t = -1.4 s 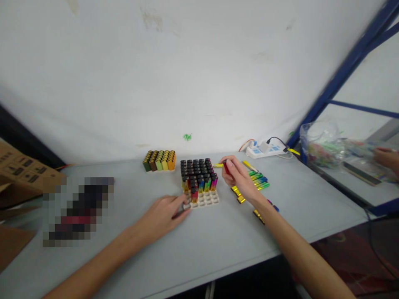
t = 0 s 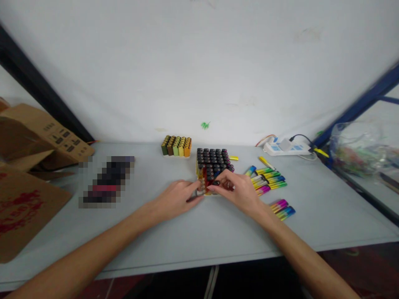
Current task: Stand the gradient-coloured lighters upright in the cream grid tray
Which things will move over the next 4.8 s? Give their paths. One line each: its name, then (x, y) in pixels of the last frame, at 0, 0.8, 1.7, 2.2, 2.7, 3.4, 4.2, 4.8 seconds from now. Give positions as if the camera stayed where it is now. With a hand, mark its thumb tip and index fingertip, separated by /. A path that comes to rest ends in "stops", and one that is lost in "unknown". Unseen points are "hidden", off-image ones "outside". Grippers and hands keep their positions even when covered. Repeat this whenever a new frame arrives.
blue-gold gradient lighter: (249, 172) (249, 172) (255, 162) (246, 168) (249, 161) (219, 173) (215, 176) (215, 176)
right hand: (209, 188)/(218, 186) (252, 169)/(246, 167) (256, 151)/(249, 158) (236, 164)/(242, 178) (242, 160)/(236, 164) (221, 177)/(221, 174) (230, 170)/(230, 163) (261, 171)/(258, 168)

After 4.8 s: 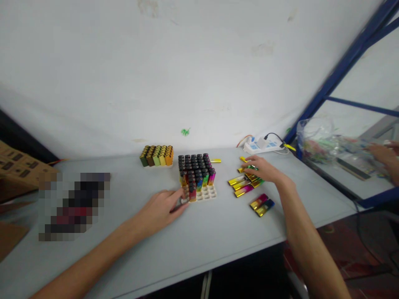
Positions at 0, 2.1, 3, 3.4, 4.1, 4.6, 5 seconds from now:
green-gold gradient lighter: (247, 168) (231, 165) (205, 182) stops
silver-gold gradient lighter: (244, 160) (244, 160) (244, 160) (244, 160) (242, 156) (232, 164) (230, 164)
right hand: (243, 170)/(240, 168) (223, 162)/(227, 172) (209, 184)/(208, 185) (223, 169)/(221, 166) (241, 159)/(243, 157) (231, 160)/(228, 165) (223, 164)/(233, 176)

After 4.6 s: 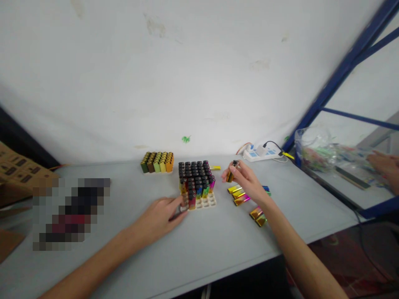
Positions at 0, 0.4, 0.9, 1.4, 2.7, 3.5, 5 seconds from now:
silver-gold gradient lighter: (231, 172) (230, 172) (232, 171) (181, 190) hidden hidden hidden
silver-gold gradient lighter: (217, 168) (217, 168) (217, 168) (217, 168) (217, 168) (227, 157) hidden
right hand: (231, 168)/(228, 172) (222, 172)/(233, 184) (223, 172)/(225, 176) (190, 186)/(191, 183) (238, 163)/(237, 159) (228, 163)/(227, 154) unknown

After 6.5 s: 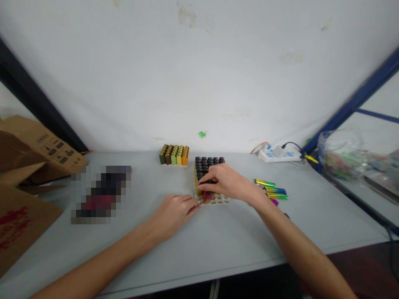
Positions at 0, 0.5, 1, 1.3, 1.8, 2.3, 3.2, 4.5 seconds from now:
silver-gold gradient lighter: (251, 187) (251, 187) (251, 187) (249, 184) (251, 167) (243, 170) (239, 173) (200, 187)
left hand: (197, 205)/(194, 210) (197, 206)/(194, 210) (197, 205)/(194, 209) (197, 205)/(195, 208) (197, 206)/(195, 208) (198, 206)/(195, 209) (196, 206)/(192, 205) (198, 206)/(186, 208)
right hand: (196, 189)/(195, 189) (265, 178)/(260, 176) (262, 185)/(257, 178) (249, 187)/(249, 185) (245, 164)/(244, 166) (233, 168)/(237, 182) (235, 167)/(223, 169) (198, 195)/(200, 183)

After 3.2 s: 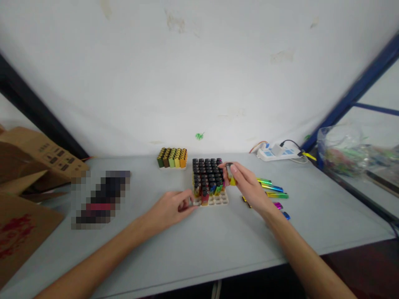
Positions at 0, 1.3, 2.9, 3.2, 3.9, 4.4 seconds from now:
silver-gold gradient lighter: (231, 174) (197, 188) hidden hidden hidden hidden
silver-gold gradient lighter: (253, 194) (253, 194) (242, 179) (238, 175) (234, 176) (203, 195)
left hand: (195, 208)/(190, 207) (197, 207)/(185, 209) (194, 207)/(193, 210) (194, 207)/(192, 210) (195, 209)/(192, 210) (193, 213)/(184, 214)
right hand: (229, 167)/(219, 170) (195, 196)/(196, 184) (240, 179)/(236, 181) (229, 174)/(236, 192) (225, 179)/(225, 184) (200, 194)/(199, 191)

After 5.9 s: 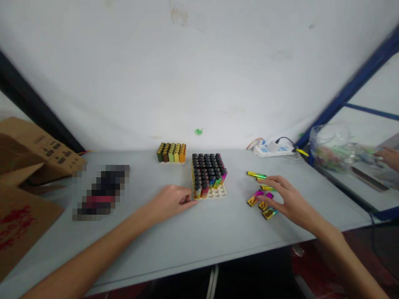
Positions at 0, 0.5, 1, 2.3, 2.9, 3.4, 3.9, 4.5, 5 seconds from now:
blue-gold gradient lighter: (268, 181) (268, 181) (268, 181) (262, 169) (242, 169) (242, 168) (246, 164) (215, 183) (213, 184)
blue-gold gradient lighter: (271, 212) (268, 204) (264, 199) (271, 195) stops
right hand: (261, 197)/(257, 184) (268, 208)/(262, 196) (266, 202)/(262, 192) (263, 162)/(260, 165) (233, 166)/(240, 178) (233, 166)/(239, 178) (240, 163)/(235, 164) (218, 187)/(216, 183) (212, 186)/(207, 178)

